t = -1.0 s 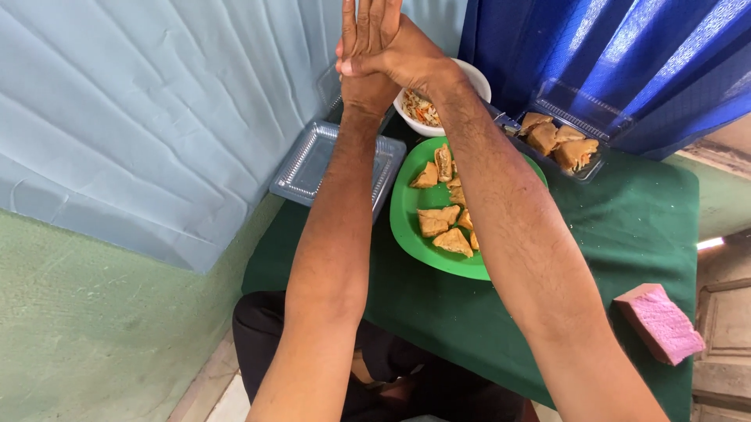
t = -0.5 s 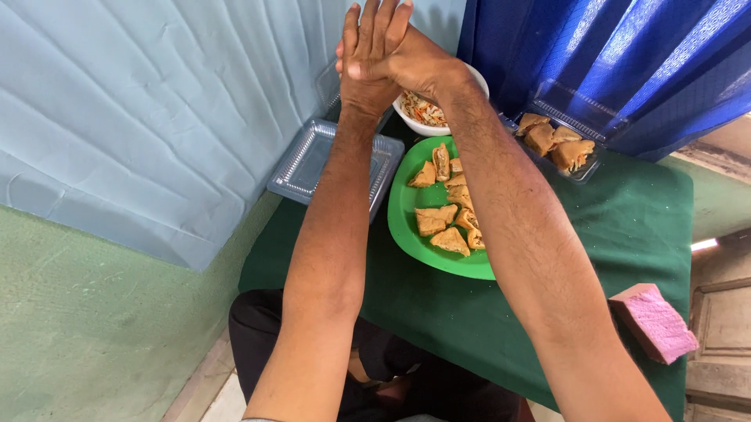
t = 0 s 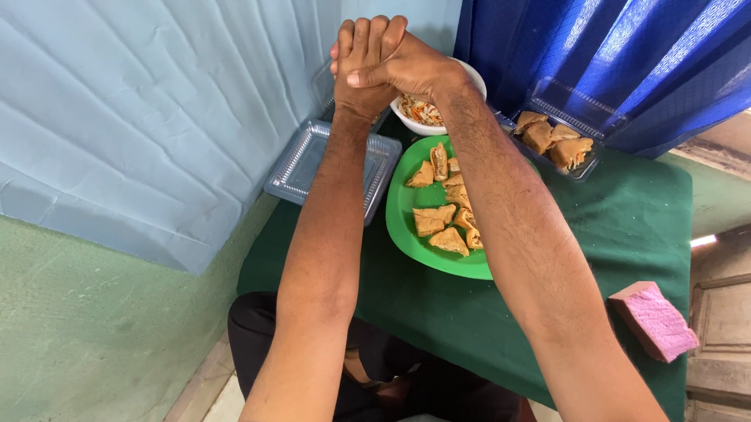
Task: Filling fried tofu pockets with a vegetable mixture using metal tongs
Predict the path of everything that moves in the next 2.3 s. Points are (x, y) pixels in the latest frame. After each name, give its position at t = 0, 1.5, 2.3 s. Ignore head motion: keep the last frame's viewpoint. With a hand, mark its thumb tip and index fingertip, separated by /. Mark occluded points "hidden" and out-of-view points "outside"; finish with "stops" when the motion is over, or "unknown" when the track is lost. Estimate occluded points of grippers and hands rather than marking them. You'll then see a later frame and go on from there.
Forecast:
left hand: (397, 44)/(398, 22) (393, 75)/(391, 49) (406, 66)/(416, 26)
right hand: (353, 82)/(339, 55) (371, 27)/(347, 54) outside/(359, 15)

